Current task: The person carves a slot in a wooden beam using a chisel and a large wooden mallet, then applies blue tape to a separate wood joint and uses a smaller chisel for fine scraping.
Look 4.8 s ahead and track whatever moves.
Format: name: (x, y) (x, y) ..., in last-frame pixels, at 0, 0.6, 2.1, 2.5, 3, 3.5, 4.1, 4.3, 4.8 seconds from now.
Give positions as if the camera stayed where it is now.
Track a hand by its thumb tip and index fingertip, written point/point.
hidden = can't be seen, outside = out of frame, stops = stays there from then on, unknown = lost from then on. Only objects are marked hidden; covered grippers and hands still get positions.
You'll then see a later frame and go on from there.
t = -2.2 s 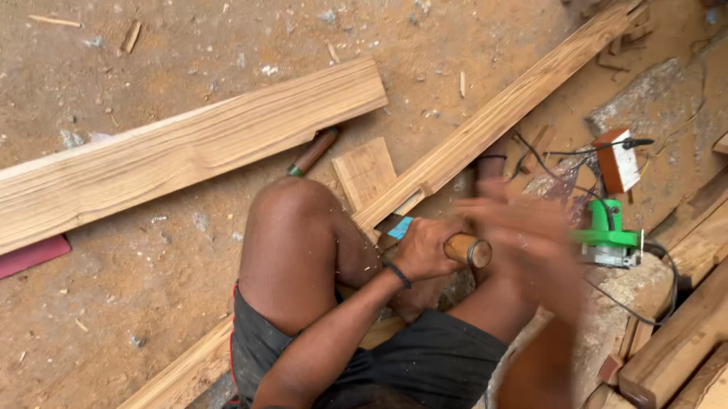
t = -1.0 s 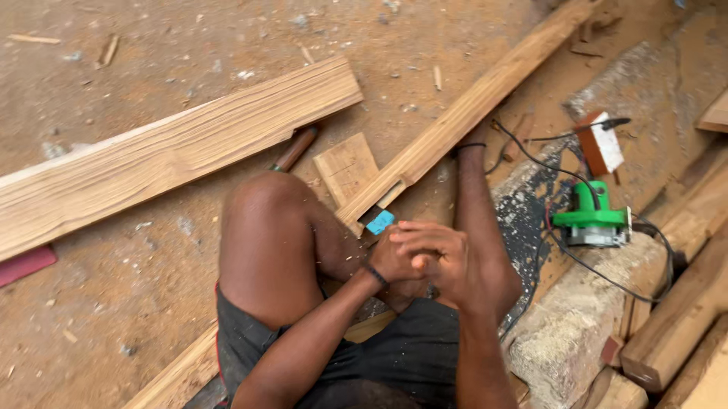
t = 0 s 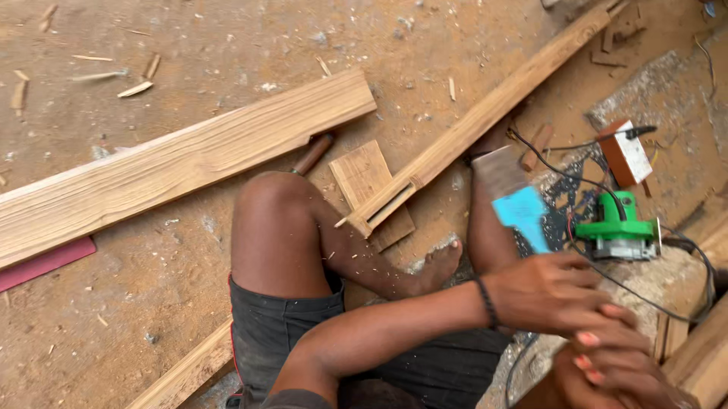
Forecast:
wide blue chisel with wooden handle: (541, 252) (488, 270) (597, 404) (603, 359) (495, 282) (447, 240) (437, 234) (440, 252) (435, 264)
left hand: (592, 325)/(612, 318) (527, 308)/(526, 293) (205, 326)/(192, 306) (219, 326)/(208, 306) (213, 330)/(200, 312) (196, 215)/(165, 195) (396, 343)/(402, 297) (401, 341)/(401, 315) (467, 318)/(468, 294)
right hand: (620, 384)/(567, 339) (584, 349)/(533, 333) outside outside (586, 341)/(535, 319) (504, 260)/(475, 259) (454, 228)/(454, 218) (528, 135)/(519, 113) (523, 106)/(526, 96)

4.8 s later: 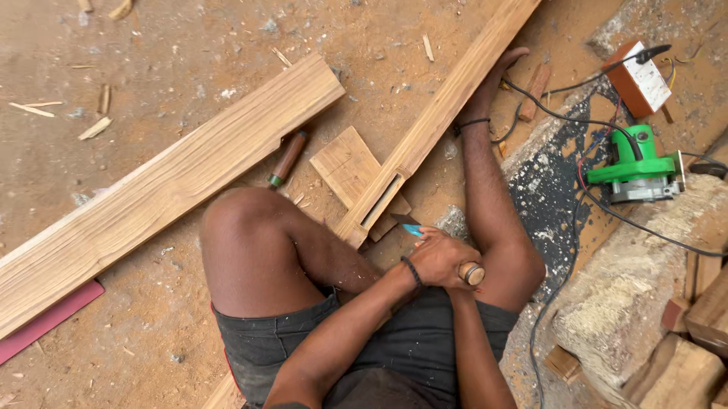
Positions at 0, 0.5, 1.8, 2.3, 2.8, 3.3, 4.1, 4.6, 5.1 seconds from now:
wide blue chisel with wooden handle: (435, 244) (443, 248) (380, 228) (402, 224) (396, 231) (409, 249) (387, 245) (430, 275) (444, 250)
left hand: (475, 297)/(474, 271) (495, 284)/(489, 263) (435, 227)/(423, 206) (452, 244)/(440, 218) (450, 244)/(441, 226) (455, 245)/(447, 228) (430, 272)/(424, 253) (479, 298)/(476, 285) (515, 289)/(509, 274)
right hand: (513, 41)/(517, 23) (466, 45)/(483, 19) (392, 232)/(403, 219) (381, 226)/(391, 216) (416, 227)/(397, 215) (410, 224)/(410, 180) (363, 280)/(379, 253) (452, 336)/(457, 324) (483, 308)/(478, 302)

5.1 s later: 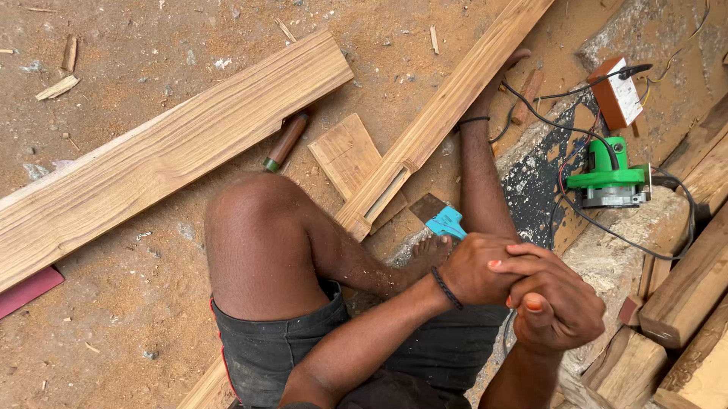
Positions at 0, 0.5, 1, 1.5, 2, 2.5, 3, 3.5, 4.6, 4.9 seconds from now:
wide blue chisel with wooden handle: (472, 242) (428, 205) (420, 196) (420, 225) (411, 211) (406, 224) (498, 259) (466, 216) (435, 181) (447, 167)
left hand: (530, 282)/(527, 268) (476, 216)/(469, 201) (472, 203)/(467, 190) (463, 233)/(465, 217) (456, 238)/(451, 211) (454, 243)/(449, 228) (547, 324)/(537, 307) (523, 255)/(509, 242) (484, 202)/(481, 182) (494, 190)/(486, 170)
right hand: (543, 302)/(515, 294) (460, 207)/(450, 198) (427, 169)/(433, 150) (572, 158)/(528, 122) (421, 236)/(418, 198) (408, 248)/(415, 227) (586, 343)/(544, 336) (542, 241)/(512, 242) (521, 154)/(465, 133) (434, 160)/(451, 153)

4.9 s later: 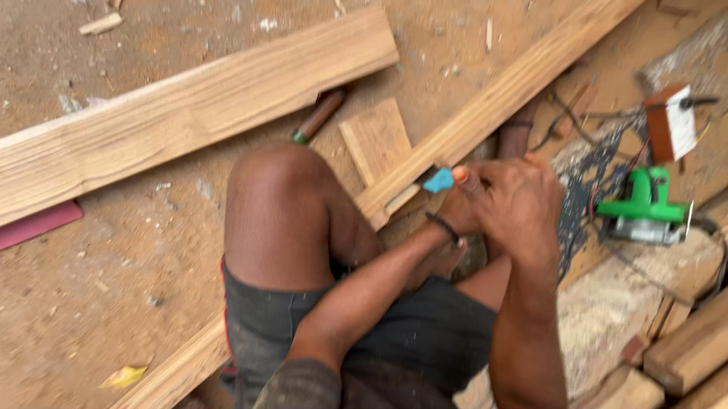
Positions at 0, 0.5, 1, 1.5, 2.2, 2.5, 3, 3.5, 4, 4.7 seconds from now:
wide blue chisel with wooden handle: (461, 186) (442, 212) (446, 209) (440, 218) (432, 220) (417, 235) (438, 214) (445, 189) (445, 192) (423, 224)
left hand: (506, 213)/(499, 192) (487, 229)/(481, 218) (491, 227)/(492, 209) (481, 227)/(479, 210) (478, 232)/(471, 220) (464, 242)/(457, 240) (491, 222)/(480, 219) (502, 194)/(497, 181) (507, 207)/(500, 185) (471, 248)/(469, 230)
right hand: (452, 181)/(468, 174) (476, 214)/(478, 198) (449, 162)/(456, 144) (462, 209)/(443, 149) (441, 215)/(451, 206) (431, 218)/(436, 217) (473, 193)/(476, 185) (467, 154)/(475, 142) (469, 184)/(478, 144) (480, 216)/(447, 194)

